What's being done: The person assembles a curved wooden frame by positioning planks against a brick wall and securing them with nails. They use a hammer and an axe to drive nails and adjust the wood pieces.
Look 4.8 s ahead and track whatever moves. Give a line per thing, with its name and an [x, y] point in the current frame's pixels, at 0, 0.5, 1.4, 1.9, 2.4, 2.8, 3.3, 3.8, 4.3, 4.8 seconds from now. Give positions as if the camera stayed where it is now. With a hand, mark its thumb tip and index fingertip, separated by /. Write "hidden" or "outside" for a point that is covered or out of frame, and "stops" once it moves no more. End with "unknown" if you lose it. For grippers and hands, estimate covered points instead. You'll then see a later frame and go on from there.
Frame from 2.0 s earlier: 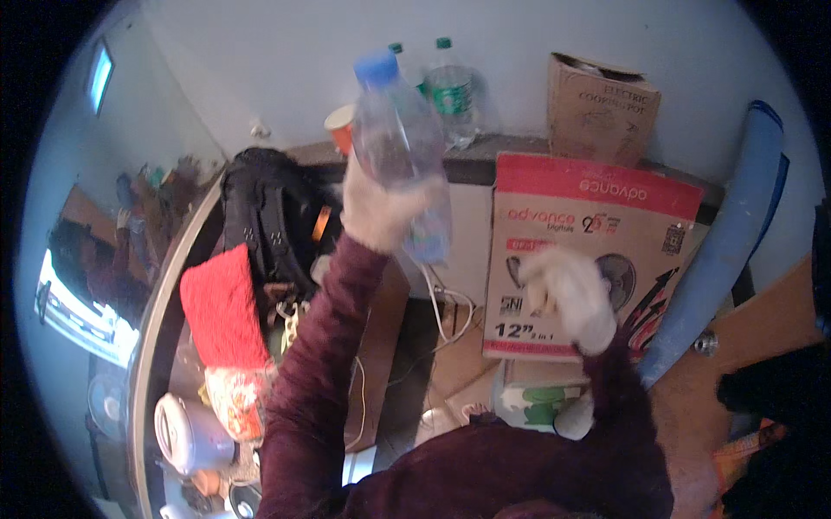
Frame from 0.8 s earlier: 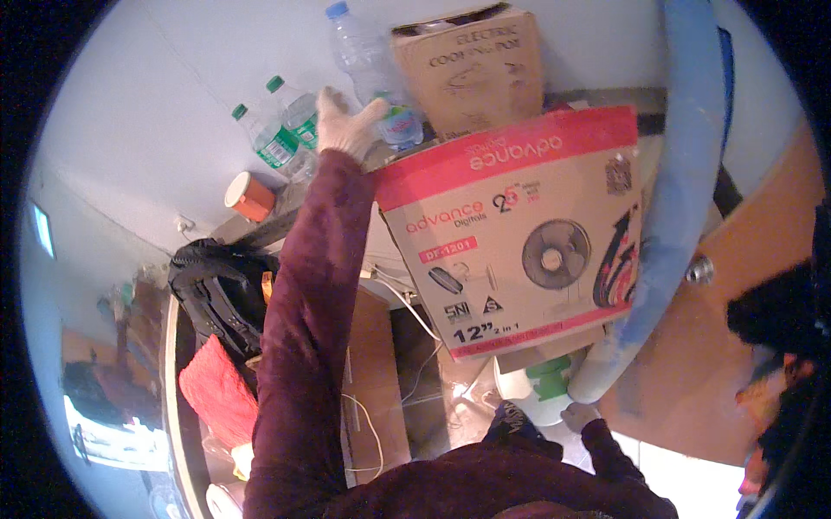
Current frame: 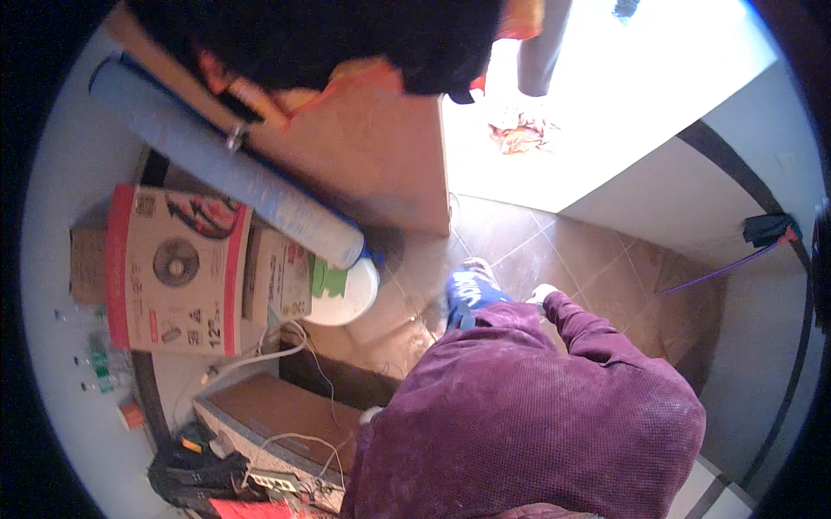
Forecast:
left hand: [387, 404]/[383, 404] [482, 199]/[467, 192] [445, 83]/[443, 90] [401, 49]/[396, 56] [354, 46]/[351, 55] [327, 76]/[326, 87] [278, 93]/[281, 102] [200, 157]/[202, 161] [196, 174]/[201, 181] [114, 154]/[114, 152]
right hand: [525, 305]/[532, 304] [577, 197]/[574, 198] [574, 92]/[574, 99] outside/[491, 1] [419, 4]/[427, 4] [348, 33]/[353, 35] [226, 69]/[229, 70] [256, 73]/[261, 73] [168, 130]/[170, 132] [183, 128]/[188, 128]

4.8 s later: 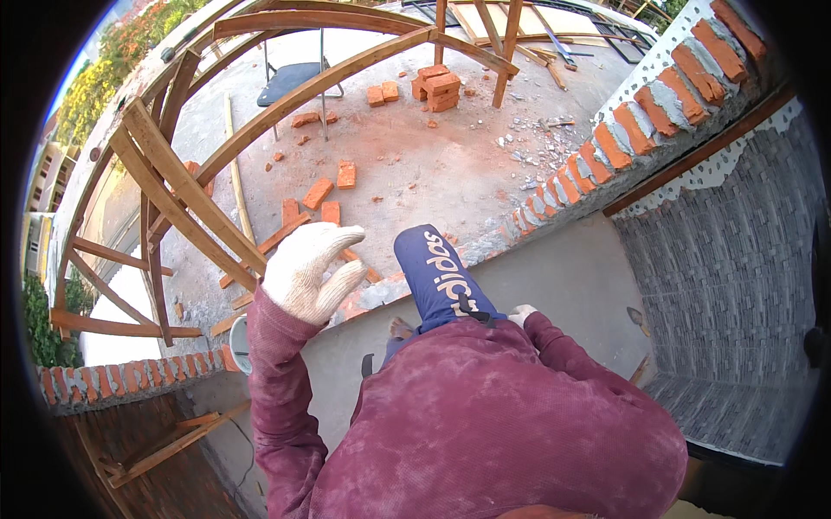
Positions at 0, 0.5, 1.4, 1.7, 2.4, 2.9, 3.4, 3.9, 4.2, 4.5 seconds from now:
hammer with wooden handle: hidden hidden [165, 35] [190, 4] [111, 246] [68, 340] [85, 338] [147, 315] [255, 380] [344, 412]
left hand: [355, 275]/[354, 237] [399, 85]/[417, 68] [457, 381]/[467, 375] [407, 360]/[406, 367] [463, 443]/[464, 441] [427, 429]/[428, 425] [372, 504]/[372, 500] [305, 494]/[309, 492] [270, 485]/[273, 483] [242, 439]/[243, 434]
right hand: [509, 318]/[510, 317] [407, 148]/[406, 151] [174, 32]/[180, 26] outside [96, 252]/[88, 256] [55, 337]/[48, 330] [78, 334]/[75, 327] [136, 312]/[136, 306] [247, 381]/[250, 379] [343, 428]/[352, 428]

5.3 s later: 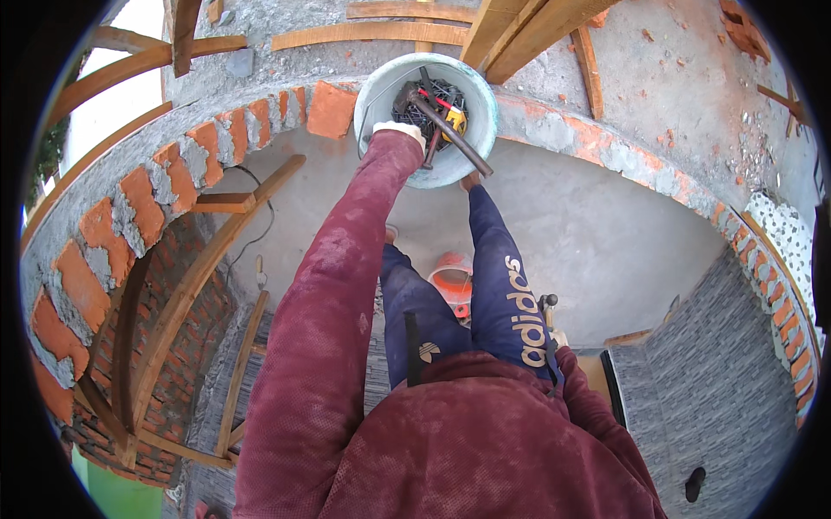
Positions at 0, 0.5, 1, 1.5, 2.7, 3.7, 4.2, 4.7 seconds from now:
hammer with wooden handle: [549, 318] [548, 320] [566, 315] [548, 280] [172, 440] [149, 413] [145, 413] [142, 409]
metal nail: hidden hidden hidden hidden [278, 478] [268, 467] [264, 462] [252, 460]
long wooden beam: [149, 439] [149, 439] [149, 439] [149, 439] [149, 439] [172, 426] [170, 421] [168, 415]
braced wooden support frame: [247, 376] [247, 376] [247, 376] [247, 376] [247, 376] [252, 413] [250, 408] [242, 402]
left hand: [415, 144]/[408, 142] [414, 132]/[409, 125] [438, 133]/[429, 130] [410, 325]/[418, 312] [273, 476]/[274, 474] [265, 465]/[265, 461] [259, 461]/[256, 458] [246, 456]/[244, 453]
right hand: [536, 328]/[536, 330] [534, 330]/[539, 331] [553, 327]/[558, 326] [539, 311]/[536, 293] [178, 441]/[172, 435] [143, 419]/[129, 416] [138, 420]/[126, 418] [133, 420]/[122, 416]

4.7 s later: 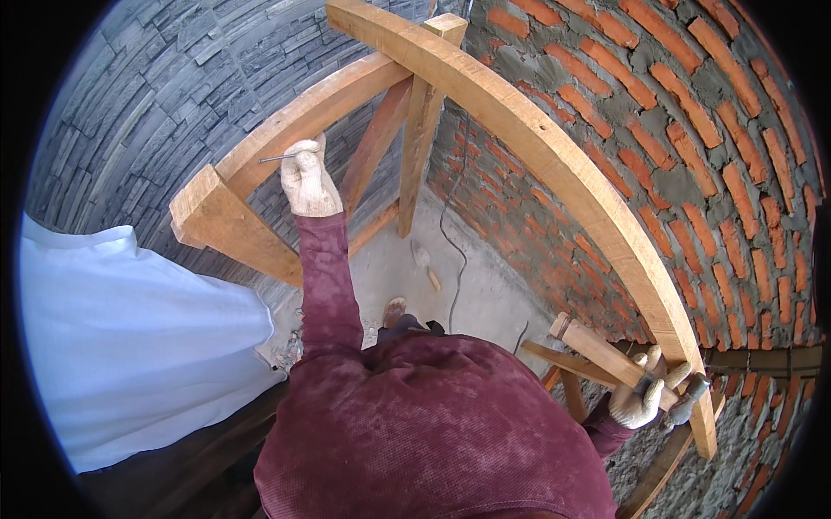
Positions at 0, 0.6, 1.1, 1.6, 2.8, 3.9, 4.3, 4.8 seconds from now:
hammer with wooden handle: [631, 372] [631, 376] [590, 429] [465, 442] [553, 397] [619, 354] [622, 359] [622, 361]
metal nail: [277, 158] [330, 130] [541, 107] [569, 99] hidden [296, 124] [309, 135] [337, 156]
long wooden beam: [571, 169] [649, 295] [643, 290] [657, 271] [608, 218] [565, 148] [565, 150] [575, 152]
braced wooden support frame: [364, 156] [341, 157] [355, 187] [355, 187] [347, 179] [367, 152] [374, 158] [363, 176]
left hand: [300, 156]/[310, 148] [337, 135]/[348, 130] [550, 119]/[559, 120] [586, 124]/[585, 113] [315, 67]/[324, 58] [323, 128]/[326, 118] [339, 139]/[340, 129] [356, 175]/[356, 173]
right hand: [658, 389]/[686, 360] [621, 372]/[649, 346] [584, 414]/[613, 407] [461, 447]/[454, 448] [545, 391]/[554, 385] [631, 353]/[680, 333] stops

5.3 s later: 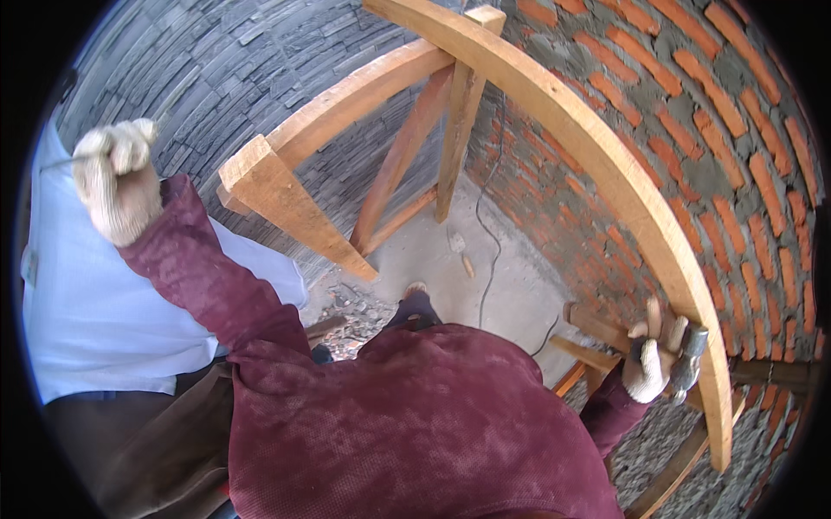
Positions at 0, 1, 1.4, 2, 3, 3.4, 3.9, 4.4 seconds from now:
hammer with wooden handle: [639, 348] [487, 328] [490, 325] [506, 187] [498, 9] [514, 16] outside outside
metal nail: [62, 162] outside outside outside outside outside stops
long wooden beam: [604, 149] [615, 186] [612, 174] [607, 177] [585, 152] [587, 149] [606, 171] [608, 170]
left hand: [93, 164]/[106, 135] [334, 9]/[351, 8] outside [447, 12]/[456, 13] [449, 33]/[463, 8] [458, 6]/[467, 3] [463, 7]/[468, 14] [464, 11]/[469, 12]
right hand: [649, 345]/[693, 318] [471, 330]/[471, 332] [476, 332]/[475, 331] [475, 187]/[509, 149] outside outside unknown

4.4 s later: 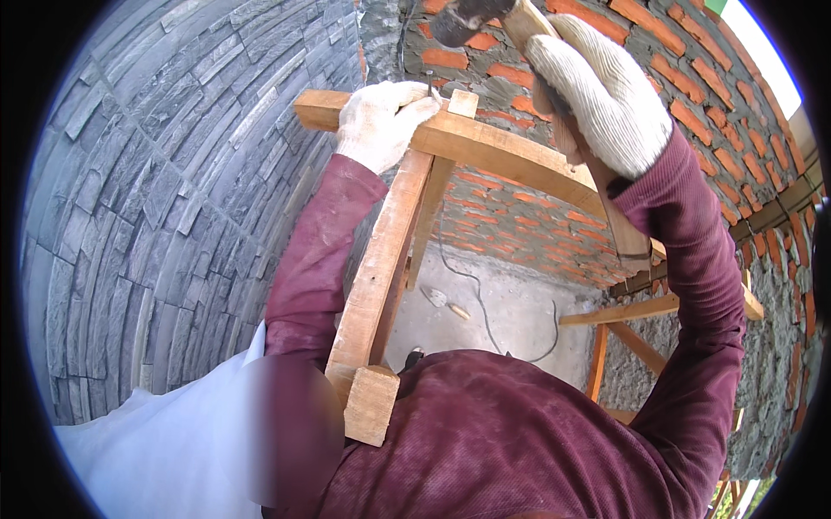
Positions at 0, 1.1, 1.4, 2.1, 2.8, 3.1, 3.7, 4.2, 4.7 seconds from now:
hammer with wooden handle: [556, 97] [607, 88] [550, 86] [613, 109] [577, 106] [577, 85] [547, 62] [560, 49] [558, 60]
left hand: [430, 103]/[424, 99] [433, 108]/[429, 97] [435, 110]/[428, 99] [360, 107]/[383, 101] [378, 100]/[391, 98] stops
right hand: [540, 41]/[530, 48] outside [512, 46]/[505, 50] [606, 90]/[587, 49] [547, 88]/[538, 56] [545, 52]/[547, 56] [531, 54]/[529, 43] [529, 46]/[534, 43] [522, 55]/[526, 44]

